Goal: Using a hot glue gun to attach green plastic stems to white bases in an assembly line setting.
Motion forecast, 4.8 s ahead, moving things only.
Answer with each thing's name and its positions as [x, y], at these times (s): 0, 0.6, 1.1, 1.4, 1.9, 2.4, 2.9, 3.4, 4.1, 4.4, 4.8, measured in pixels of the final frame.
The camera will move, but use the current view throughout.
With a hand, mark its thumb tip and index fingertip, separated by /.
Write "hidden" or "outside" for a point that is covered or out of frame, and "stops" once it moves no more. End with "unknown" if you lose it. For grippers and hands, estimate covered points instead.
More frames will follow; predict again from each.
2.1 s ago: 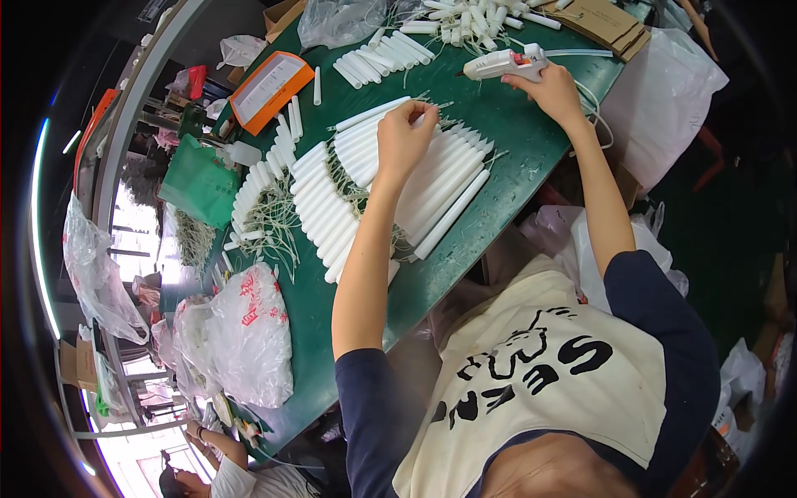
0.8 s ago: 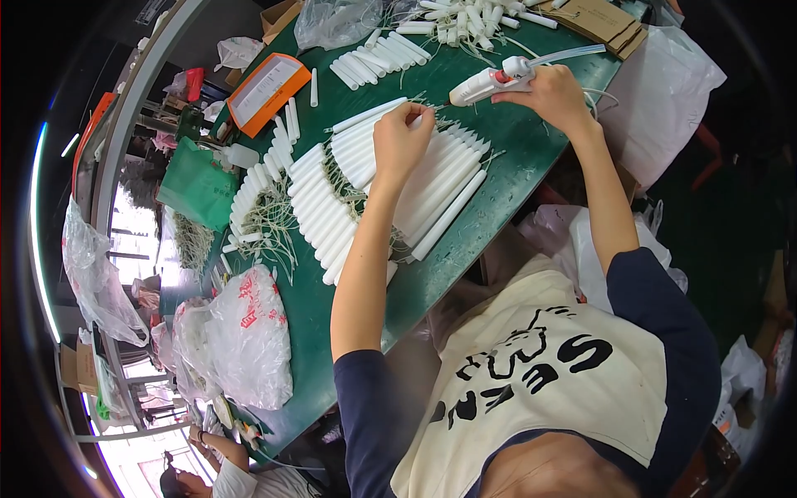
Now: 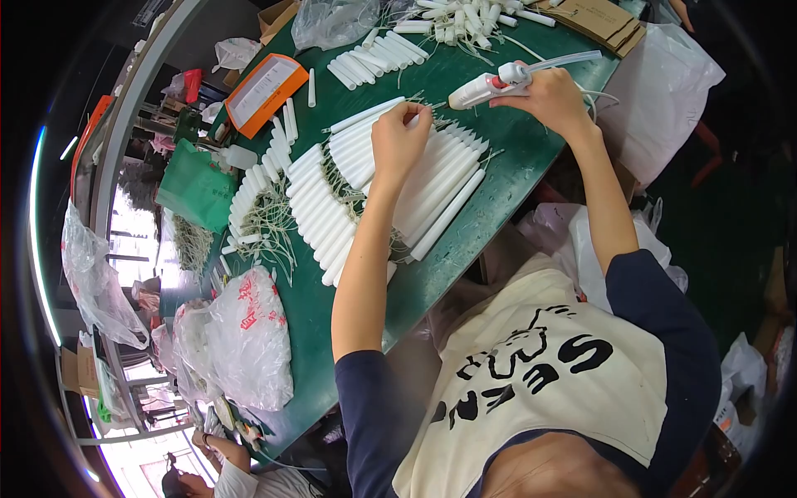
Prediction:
white hot glue gun: [493, 85] [500, 87] [499, 87] [504, 59] [499, 55] stops
white candle tube with wires: [412, 122] [409, 123] [408, 123] [412, 123] [414, 122] [382, 178] [400, 168] [396, 171] [378, 183] [376, 183] [416, 117]
left hand: [427, 109]/[424, 111] [426, 107]/[428, 113] [424, 108]/[426, 110] [427, 109]/[425, 111] [428, 109]/[425, 111] [437, 108]/[432, 107] [449, 106]/[444, 106] [447, 110]/[442, 110] [434, 117]/[430, 111] [434, 110]/[431, 109] [427, 108]/[422, 106]
right hand: [496, 103]/[520, 88] [499, 105]/[517, 87] [496, 104]/[516, 88] [497, 79]/[513, 68] [496, 71]/[518, 57] [412, 181]/[419, 171] [281, 266]/[275, 264] [295, 271]/[291, 273] [365, 136]/[349, 124] [463, 86]/[456, 76] [463, 97]/[462, 94]

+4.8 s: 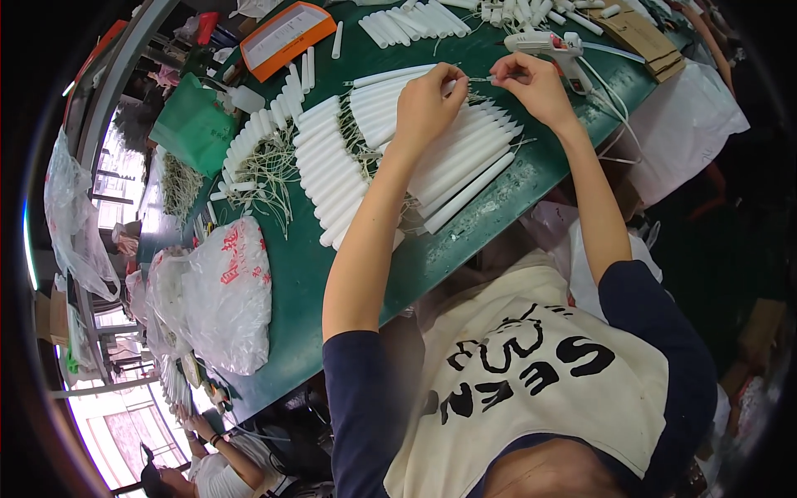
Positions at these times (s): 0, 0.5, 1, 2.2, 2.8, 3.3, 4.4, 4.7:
white candle tube with wires: [448, 87] [445, 90] [465, 93] [471, 91] [461, 88] [462, 90] [462, 98] hidden
small clear candle tip: [491, 78] [482, 80] [484, 87] [481, 89] [475, 83] [470, 88] hidden hidden
left hand: [463, 81]/[457, 77] [464, 85]/[456, 80] [471, 97]/[466, 84] [474, 93]/[474, 91] [464, 90]/[465, 82] [466, 96]/[462, 88] [462, 102]/[461, 93] [459, 106]/[458, 100]
right hand: [501, 78]/[501, 75] [491, 80]/[488, 71] [498, 87]/[492, 77] [490, 85]/[490, 85] [482, 83]/[483, 78] [480, 85]/[480, 83] [467, 86]/[478, 93] [503, 66]/[513, 73]

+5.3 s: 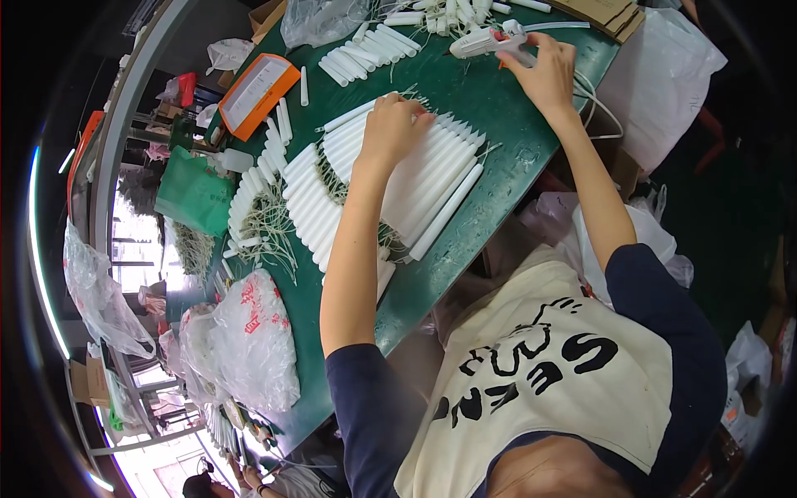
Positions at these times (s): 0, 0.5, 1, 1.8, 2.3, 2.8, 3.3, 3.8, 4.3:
white hot glue gun: [492, 42] [490, 51] [493, 54] [482, 78] [479, 79] stops
right hand: [501, 52]/[528, 41] [493, 67]/[511, 59] [496, 68]/[511, 57] [486, 93]/[509, 72] [482, 93]/[511, 75] [479, 94]/[511, 77] [480, 95]/[508, 75] [479, 97]/[506, 74] [480, 99]/[502, 71]

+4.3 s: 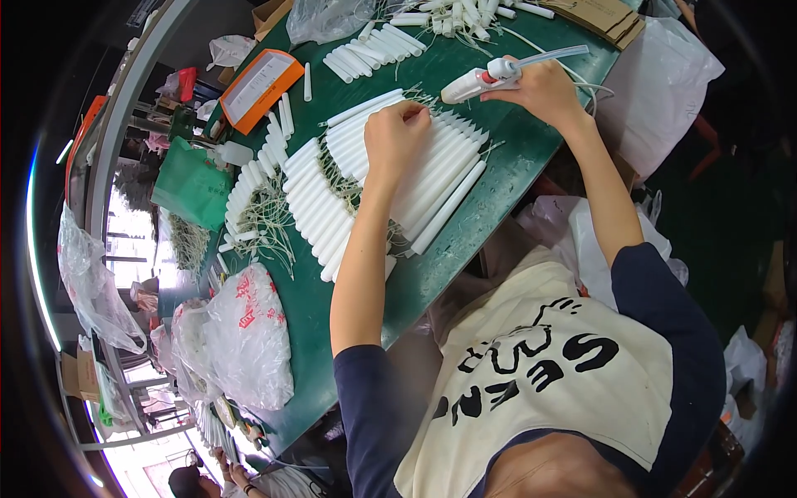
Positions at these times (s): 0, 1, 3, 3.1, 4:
white hot glue gun: [483, 80] [488, 46] stops
white candle tube with wires: [410, 120] [411, 119] [397, 155] [397, 155] [388, 157]
left hand: [424, 112]/[421, 109] [426, 108]/[424, 107] [447, 108]/[443, 110] stops
right hand: [484, 97]/[507, 71] [484, 63]/[504, 53] [281, 231]/[280, 232] [281, 231]/[280, 232] [276, 228]/[274, 223]

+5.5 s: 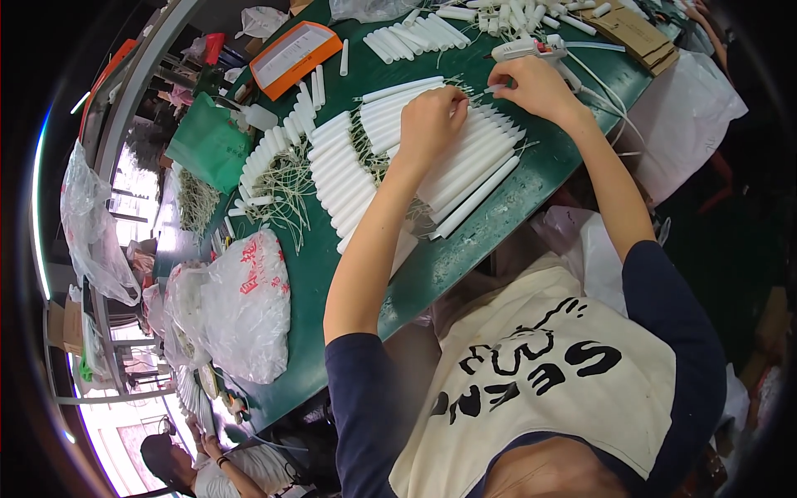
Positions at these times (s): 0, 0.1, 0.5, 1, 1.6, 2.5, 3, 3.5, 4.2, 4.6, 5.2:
white candle tube with wires: [395, 151] [395, 150] [396, 151] [451, 113] [462, 106] [456, 99] [455, 100] [462, 108] hidden hidden hidden
small clear candle tip: [491, 90] [490, 91] [489, 95] [482, 100] [472, 101] [465, 96] [463, 95] hidden hidden hidden hidden
right hand: [498, 91]/[498, 80] [497, 91]/[497, 80] [497, 96]/[495, 87] [492, 100]/[489, 90] [482, 98]/[483, 92] [471, 94]/[472, 93] [465, 91]/[475, 94] [467, 95]/[479, 99] [573, 67]/[589, 70] [539, 72]/[559, 58] [533, 74]/[550, 66]

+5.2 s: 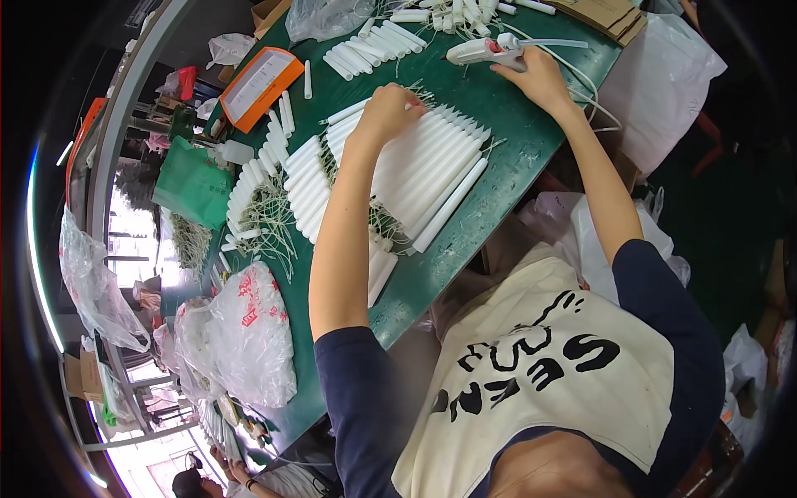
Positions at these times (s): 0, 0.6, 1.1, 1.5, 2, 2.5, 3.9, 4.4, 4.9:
white hot glue gun: [489, 51] [481, 64] [475, 71] [475, 72] [473, 75] [474, 74] [487, 48] [494, 48] [476, 69]
left hand: [421, 110]/[419, 106] [415, 98]/[414, 100] stops
right hand: [492, 67]/[509, 54] [485, 81]/[503, 66] [478, 85]/[497, 58] [478, 87]/[497, 61] [476, 89]/[490, 60] [476, 90]/[489, 60] [484, 64]/[500, 62] [495, 63]/[509, 58] [486, 80]/[488, 67]

